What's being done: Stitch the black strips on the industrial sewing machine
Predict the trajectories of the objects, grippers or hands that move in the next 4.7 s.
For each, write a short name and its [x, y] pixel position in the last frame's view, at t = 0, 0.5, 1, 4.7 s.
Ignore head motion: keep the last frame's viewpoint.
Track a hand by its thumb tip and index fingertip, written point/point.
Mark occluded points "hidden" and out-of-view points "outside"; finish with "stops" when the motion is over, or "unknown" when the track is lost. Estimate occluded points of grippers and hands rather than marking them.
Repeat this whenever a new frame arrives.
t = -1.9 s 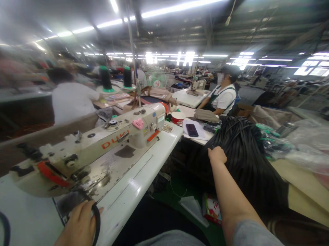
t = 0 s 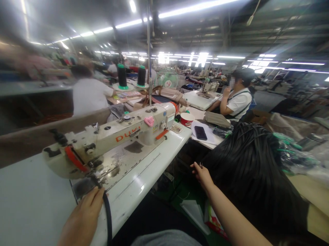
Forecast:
long black strip: [107, 208] [111, 210] [104, 195] [41, 168]
long black strip: [206, 161] [158, 172] [127, 185] [99, 188]
small thread snips: [200, 165] [176, 175] [140, 189] [105, 192]
left hand: [100, 200]/[107, 188] [98, 200]/[103, 188] [94, 202]/[103, 188] [51, 181]/[48, 185]
right hand: [193, 161]/[191, 166] [160, 181]/[163, 183] [135, 194]/[131, 196] [99, 199]/[97, 194]

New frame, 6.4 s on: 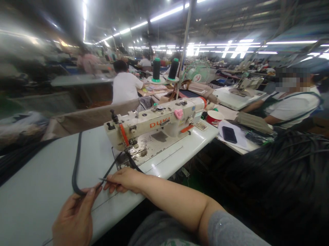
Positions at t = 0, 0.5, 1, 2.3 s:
long black strip: [76, 186] [77, 185] [77, 183] [18, 180]
right hand: [107, 176]/[105, 190] [107, 176]/[107, 189] [106, 173]/[109, 186] [140, 172]/[136, 163]

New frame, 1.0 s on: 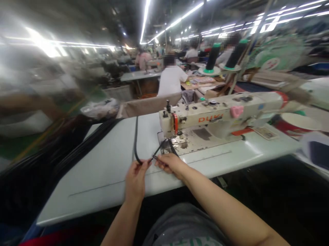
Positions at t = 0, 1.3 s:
long black strip: [136, 154] [107, 141]
left hand: [146, 162]/[145, 162] [84, 165]/[88, 161]
right hand: [154, 154]/[155, 164] [179, 163]/[175, 153]

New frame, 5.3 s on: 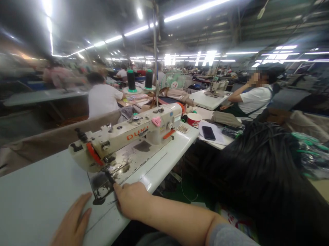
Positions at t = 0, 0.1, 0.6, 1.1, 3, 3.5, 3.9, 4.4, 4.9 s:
long black strip: [111, 181] [111, 182] [113, 183] [122, 200] [108, 177] [108, 176] [108, 176] [104, 172] [80, 158]
small thread snips: hidden [114, 203] [117, 207] hidden hidden hidden hidden [189, 163] [188, 166]
left hand: [91, 205]/[96, 190] [97, 199]/[102, 187] [107, 197]/[109, 183] [107, 198]/[109, 181] [112, 187]/[110, 176] [109, 184]/[109, 174] [110, 184]/[108, 174] [101, 170]/[106, 163] [102, 167]/[107, 162]
right hand: [118, 202]/[116, 185] [117, 204]/[118, 188] [117, 207]/[119, 191] [188, 161]/[185, 163] unknown

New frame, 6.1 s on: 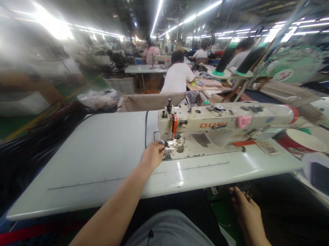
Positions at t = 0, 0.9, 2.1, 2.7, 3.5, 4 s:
long black strip: [146, 133] [149, 137] [165, 178] [165, 176] [164, 170] [163, 172]
long black strip: [231, 188] [230, 200] [206, 177] [191, 151] [191, 153] [193, 153]
small thread snips: [248, 195] [252, 201] [218, 206] [198, 167] [198, 168] [201, 169]
left hand: [162, 150]/[165, 148] [169, 155]/[165, 148] [171, 165]/[171, 165] [167, 168]/[168, 162] [161, 173]/[167, 163] [157, 173]/[166, 161]
right hand: [232, 186]/[233, 189] [242, 189]/[235, 192] [209, 199]/[204, 195] [194, 165]/[189, 163] [193, 167]/[190, 166] [195, 166]/[191, 168]

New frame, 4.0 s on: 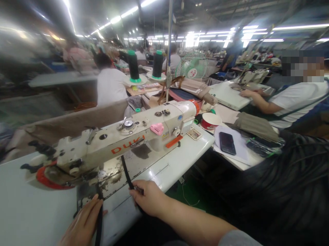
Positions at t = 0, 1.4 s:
long black strip: [100, 217] [102, 234]
long black strip: [127, 176] [122, 184]
left hand: [91, 224]/[102, 199] [97, 210]/[95, 201]
right hand: [130, 192]/[128, 195] [118, 197]/[130, 193]

